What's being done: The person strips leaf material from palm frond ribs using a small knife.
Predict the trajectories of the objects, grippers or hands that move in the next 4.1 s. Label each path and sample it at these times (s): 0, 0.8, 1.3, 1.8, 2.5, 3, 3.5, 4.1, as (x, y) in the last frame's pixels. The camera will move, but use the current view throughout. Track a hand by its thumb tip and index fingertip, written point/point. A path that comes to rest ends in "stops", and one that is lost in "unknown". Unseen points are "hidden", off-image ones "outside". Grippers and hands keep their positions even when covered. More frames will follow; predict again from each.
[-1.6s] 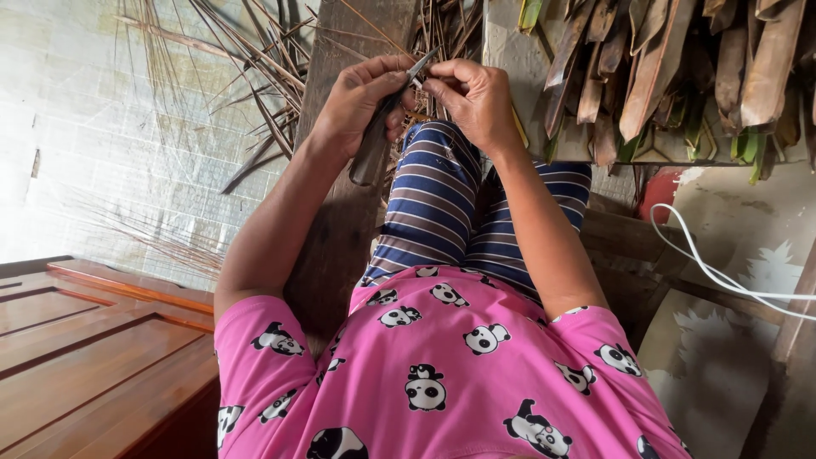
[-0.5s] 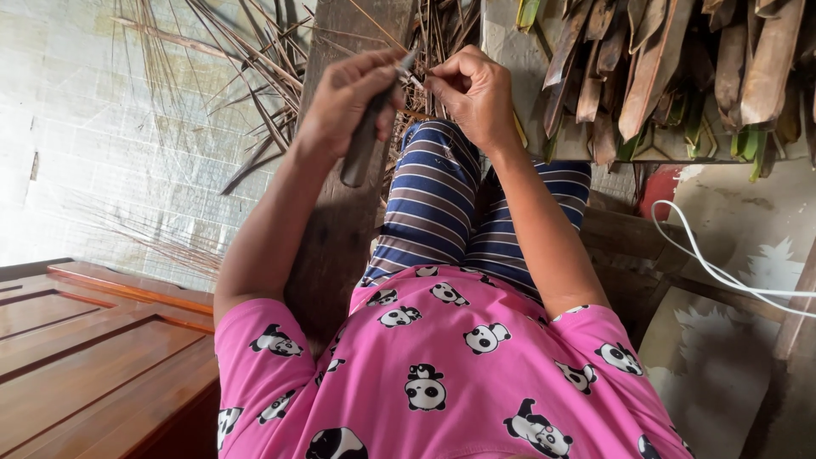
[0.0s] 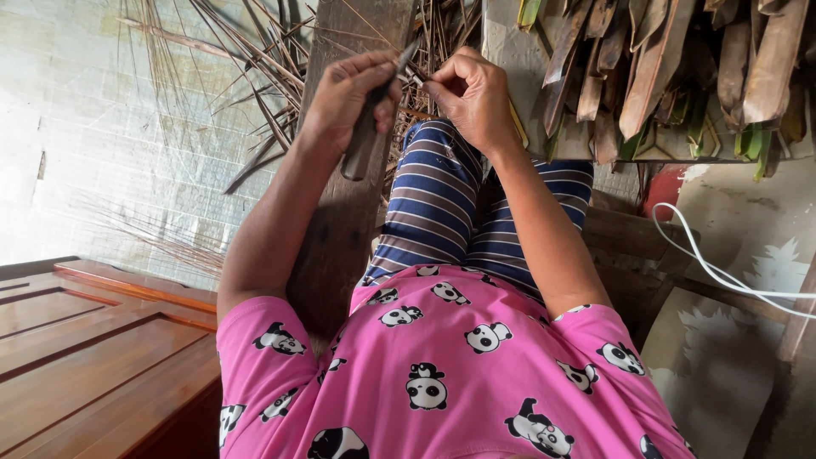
small knife with dark handle: (374, 108) (327, 79) (368, 107) (308, 71) (377, 114) (318, 69) (365, 112) (346, 92)
thin palm frond rib: (379, 34) (369, 31) (374, 33) (364, 27) (388, 31) (361, 37) (382, 31) (370, 31)
left hand: (387, 65)/(400, 63) (319, 24)/(335, 5) (380, 63)/(395, 56) (291, 19)/outside (395, 73)/(407, 59) (305, 23)/outside (387, 71)/(402, 56) (353, 45)/(363, 37)
right hand: (426, 88)/(439, 90) (424, 88)/(433, 92) (423, 89)/(434, 91) (424, 85)/(430, 93) (426, 78)/(423, 86) (420, 89)/(420, 95) (425, 85)/(422, 86) (425, 88)/(421, 93)

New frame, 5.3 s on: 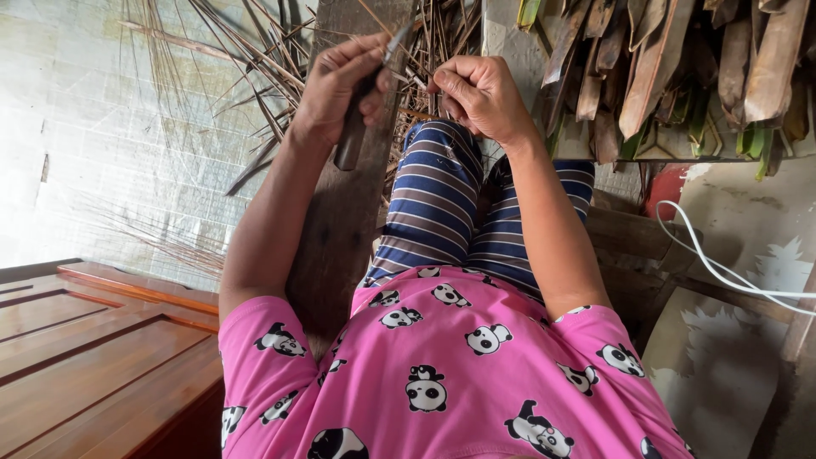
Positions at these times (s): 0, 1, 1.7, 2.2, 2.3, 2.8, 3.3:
small knife with dark handle: (367, 93) (363, 108) (295, 69) (376, 115) (371, 113) (322, 76) (348, 99)
thin palm frond rib: (386, 29) (376, 35) (357, 44) (379, 32) (371, 32) (364, 40) (365, 32)
left hand: (376, 52)/(391, 43) (383, 70)/(392, 65) (258, 11)/outside (394, 76)/(407, 63) (388, 74)/(401, 63) (303, 23)/(320, 7) (358, 51)/(370, 49)
right hand: (433, 80)/(429, 94) (428, 85)/(426, 100) (424, 95)/(425, 106) (426, 86)/(426, 90) (424, 87)/(426, 92) stops

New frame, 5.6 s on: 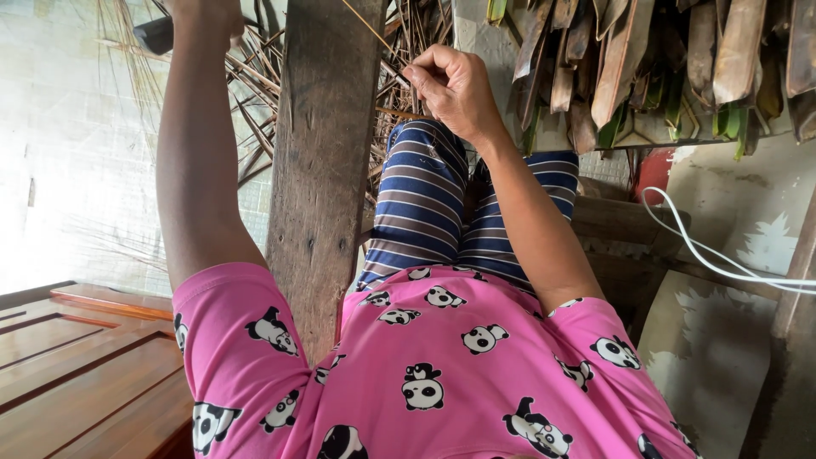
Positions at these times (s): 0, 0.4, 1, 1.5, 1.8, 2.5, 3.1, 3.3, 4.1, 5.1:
small knife with dark handle: hidden (180, 45) (230, 72) (217, 66) (248, 65) (331, 57) (305, 49) (349, 85) (364, 106) (328, 75)

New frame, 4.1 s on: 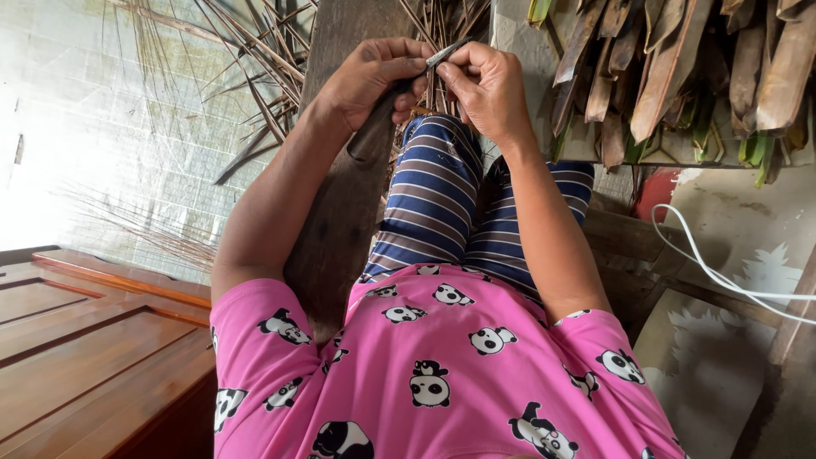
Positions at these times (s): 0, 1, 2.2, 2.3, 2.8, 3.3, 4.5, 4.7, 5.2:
small knife with dark handle: (395, 94) (360, 59) (367, 56) (365, 56) (405, 94) (397, 93) (399, 97) (392, 94) (339, 41)
thin palm frond rib: (418, 26) (409, 26) (436, 18) (438, 17) (424, 18) (414, 21) (416, 19) (407, 19) (393, 19)
left hand: (422, 63)/(429, 60) (368, 8)/(376, 4) (358, 3)/outside (358, 1)/outside (425, 62)/(436, 48) (419, 59)/(429, 52) (422, 66)/(434, 54) (414, 60)/(425, 50) outside
right hand: (440, 69)/(441, 76) (435, 74)/(437, 82) (450, 59)/(452, 62) (450, 56)/(452, 59) (449, 65)/(448, 65) (439, 68)/(439, 68) (441, 71)/(443, 66) (438, 73)/(441, 66) (439, 76)/(437, 75)

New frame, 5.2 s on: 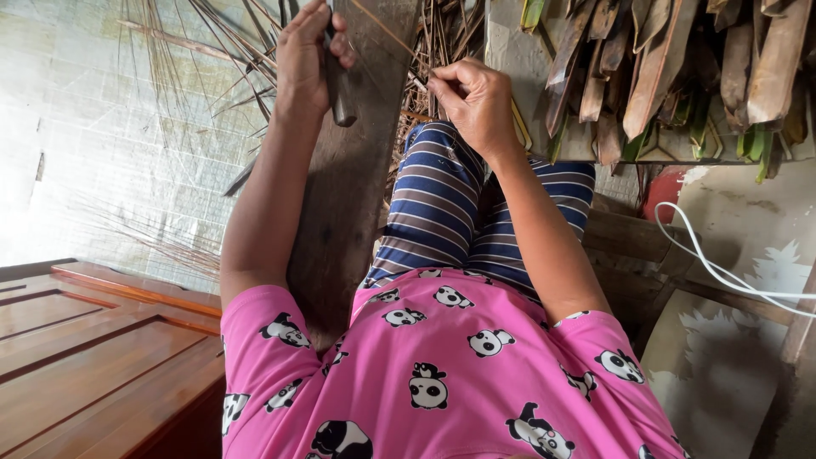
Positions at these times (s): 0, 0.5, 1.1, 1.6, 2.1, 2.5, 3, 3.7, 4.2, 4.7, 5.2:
small knife with dark handle: (334, 51) (391, 104) (326, 49) (392, 103) (365, 85) (389, 104) (342, 57) (382, 105) (354, 71) (346, 64) (383, 102)
thin palm frond rib: (385, 28) (402, 27) (383, 26) (409, 26) (398, 28) (404, 28) (388, 34) (386, 26) (379, 27) (389, 24) (393, 21)
left hand: (320, 7)/outside (413, 72)/(426, 62) (309, 5)/outside (414, 71)/(427, 62) (375, 38)/(392, 26) (413, 70)/(422, 65) (336, 10)/outside (405, 68)/(413, 64) (363, 27)/(371, 23) (338, 12)/outside (406, 66)/(417, 62)

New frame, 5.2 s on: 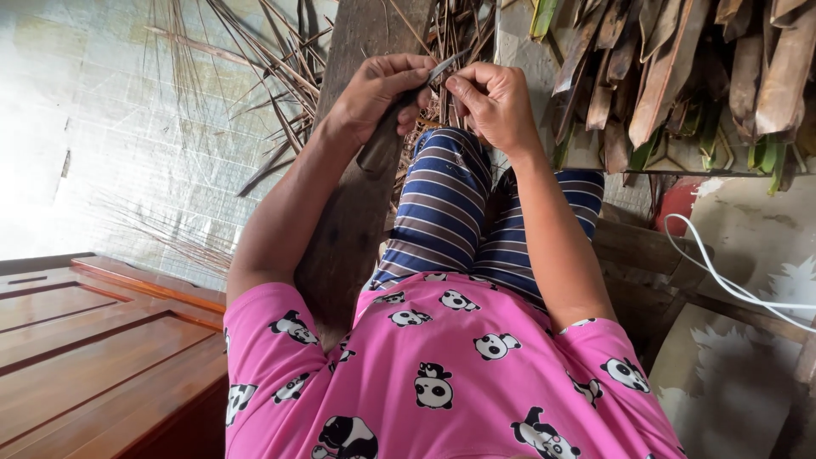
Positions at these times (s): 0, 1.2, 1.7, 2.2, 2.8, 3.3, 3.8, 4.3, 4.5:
small knife with dark handle: (399, 107) (383, 94) (374, 88) (384, 83) (398, 94) (391, 100) (364, 78) (316, 49) (361, 81)
thin palm frond rib: (412, 29) (404, 28) (387, 15) (385, 9) (407, 26) (402, 30) (407, 42) (399, 45) (415, 39)
left hand: (423, 72)/(434, 69) (401, 54)/(413, 54) (381, 44)/(398, 23) (396, 50)/(410, 41) (417, 68)/(432, 65) (414, 67)/(420, 66) (382, 36)/(390, 34) (296, 3)/(302, 14) (378, 30)/(391, 34)
right hand: (448, 82)/(448, 97) (443, 87)/(443, 94) (441, 85)/(438, 92) (438, 85)/(438, 79) (442, 81)/(440, 75) (437, 84)/(437, 78) (436, 87)/(434, 81) (438, 91)/(437, 88) (443, 83)/(441, 74)

